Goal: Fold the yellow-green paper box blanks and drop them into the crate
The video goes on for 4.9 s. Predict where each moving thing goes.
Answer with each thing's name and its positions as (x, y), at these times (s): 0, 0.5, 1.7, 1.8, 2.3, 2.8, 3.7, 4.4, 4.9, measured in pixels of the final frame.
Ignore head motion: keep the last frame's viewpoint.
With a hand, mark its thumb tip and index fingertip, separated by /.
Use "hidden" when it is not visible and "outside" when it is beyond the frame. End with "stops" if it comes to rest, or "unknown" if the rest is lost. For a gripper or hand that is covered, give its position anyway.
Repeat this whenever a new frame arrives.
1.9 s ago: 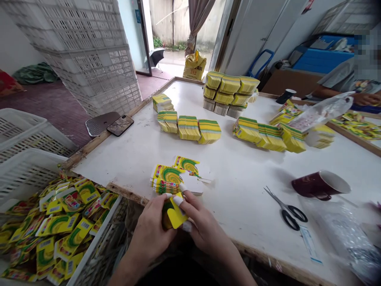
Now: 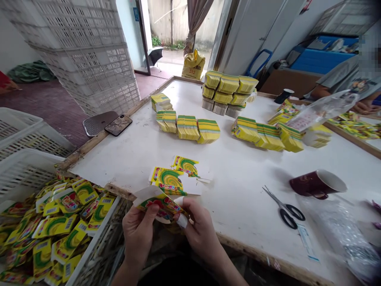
yellow-green paper box blank: (161, 207) (172, 216) (177, 212) (180, 209) (175, 210) (30, 226) hidden hidden hidden
yellow-green paper box blank: (170, 179) (170, 179) (170, 179) (170, 179) (170, 179) (170, 179) (147, 211) (160, 208) (171, 207)
left hand: (156, 205)/(154, 199) (180, 236)/(176, 198) (176, 223)/(173, 196) (171, 222)/(172, 196) (174, 218)/(170, 197) (57, 228)/(105, 192) (132, 211)/(150, 191) (153, 209)/(153, 196) (166, 211)/(171, 203)
right hand: (175, 216)/(173, 207) (181, 221)/(170, 211) (182, 215)/(177, 191) (191, 208)/(187, 186) (185, 222)/(178, 210) (185, 192)/(183, 177) (165, 230)/(168, 206) (178, 212)/(173, 214) (184, 209)/(191, 217)

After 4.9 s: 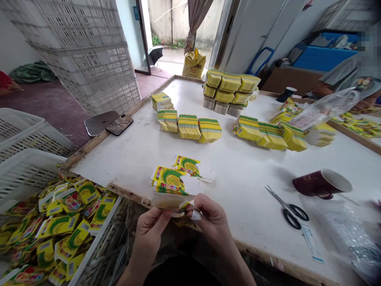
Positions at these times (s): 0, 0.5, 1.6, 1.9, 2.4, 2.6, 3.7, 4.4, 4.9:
yellow-green paper box blank: (173, 207) (174, 233) (182, 211) (180, 214) (82, 209) (84, 203) stops
yellow-green paper box blank: (170, 177) (170, 177) (170, 177) (170, 177) (170, 177) (170, 178) (158, 209) (174, 200) (178, 229)
left hand: (167, 212)/(172, 203) (129, 259)/(154, 188) (178, 221)/(175, 198) (180, 224)/(177, 199) (63, 231)/(112, 186) (107, 200)/(137, 187) unknown
right hand: (186, 209)/(193, 218) (195, 216)/(186, 221) (190, 212)/(184, 191) (191, 224)/(179, 217) (186, 197)/(186, 178) (188, 193)/(180, 177) (160, 238)/(166, 208) (180, 222)/(186, 212) (197, 218)/(191, 226)

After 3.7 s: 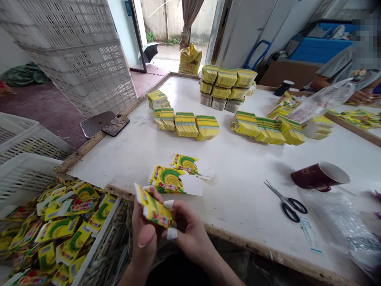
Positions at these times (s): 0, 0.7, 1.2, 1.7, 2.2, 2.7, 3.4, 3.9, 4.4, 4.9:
yellow-green paper box blank: (155, 209) (171, 200) (176, 229) (188, 224) (180, 212) (178, 215) hidden hidden hidden hidden
yellow-green paper box blank: (169, 177) (169, 177) (169, 177) (169, 177) (169, 177) (169, 177) (168, 176) (142, 219) (165, 210) (177, 215)
right hand: (158, 238)/(164, 208) (178, 222)/(184, 211) (196, 217)/(190, 224) (188, 210)/(182, 191) (187, 213)/(178, 191) (184, 227)/(181, 213) (184, 191)/(178, 177) (159, 241)/(163, 200) (187, 210)/(183, 215) (187, 208)/(196, 179)

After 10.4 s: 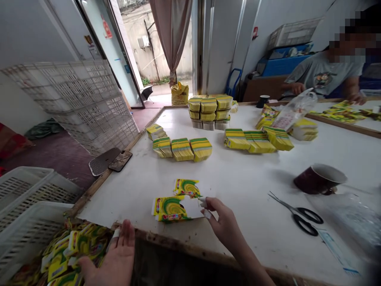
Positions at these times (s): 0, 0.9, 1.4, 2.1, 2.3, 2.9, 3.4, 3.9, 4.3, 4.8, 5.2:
yellow-green paper box blank: (173, 207) (170, 207) (144, 241) (171, 239) (179, 245) (184, 239) (177, 241) (177, 242) (177, 241) hidden hidden
yellow-green paper box blank: hidden hidden (171, 205) (171, 205) (171, 205) (171, 205) (171, 205) (171, 205) (171, 205) (171, 205) (161, 220)
left hand: (81, 251)/(117, 224) (145, 226)/(144, 221) (126, 239)/(146, 223) (140, 248)/(155, 218) (184, 272)/(177, 220) (191, 254)/(183, 228) (177, 248)/(170, 222) (180, 255)/(176, 219) (180, 255)/(175, 219) (84, 250)/(117, 229) (121, 241)/(143, 219)
right hand: (205, 207)/(201, 202) (189, 218)/(178, 203) (165, 273)/(160, 239) (192, 227)/(186, 234) (188, 246)/(179, 251) (181, 245)/(173, 217) (190, 255)/(170, 236) (189, 254)/(177, 251) (185, 256)/(172, 224) (187, 217)/(178, 202) (177, 237)/(174, 207)

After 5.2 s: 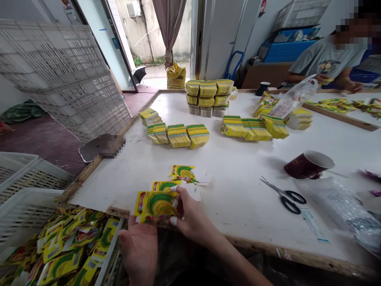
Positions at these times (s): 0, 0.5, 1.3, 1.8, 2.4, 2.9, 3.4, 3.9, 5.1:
yellow-green paper box blank: (157, 206) (152, 217) (179, 226) (175, 224) (177, 228) hidden hidden hidden hidden
yellow-green paper box blank: (168, 187) (168, 187) (168, 187) (168, 187) (168, 187) (167, 191) (160, 204) (152, 220) (180, 233)
left hand: (116, 227)/(139, 205) (134, 228)/(155, 206) (184, 238)/(171, 207) (184, 236)/(173, 207) (179, 238)/(173, 209) (94, 220)/(113, 212) (120, 226)/(136, 206) (122, 237)/(151, 211) (185, 244)/(178, 216)
right hand: (173, 221)/(170, 193) (162, 236)/(165, 220) (185, 221)/(186, 190) (175, 236)/(167, 203) (187, 239)/(177, 235) (185, 203)/(176, 190) (178, 221)/(175, 194) (165, 242)/(164, 222) (177, 235)/(169, 211)

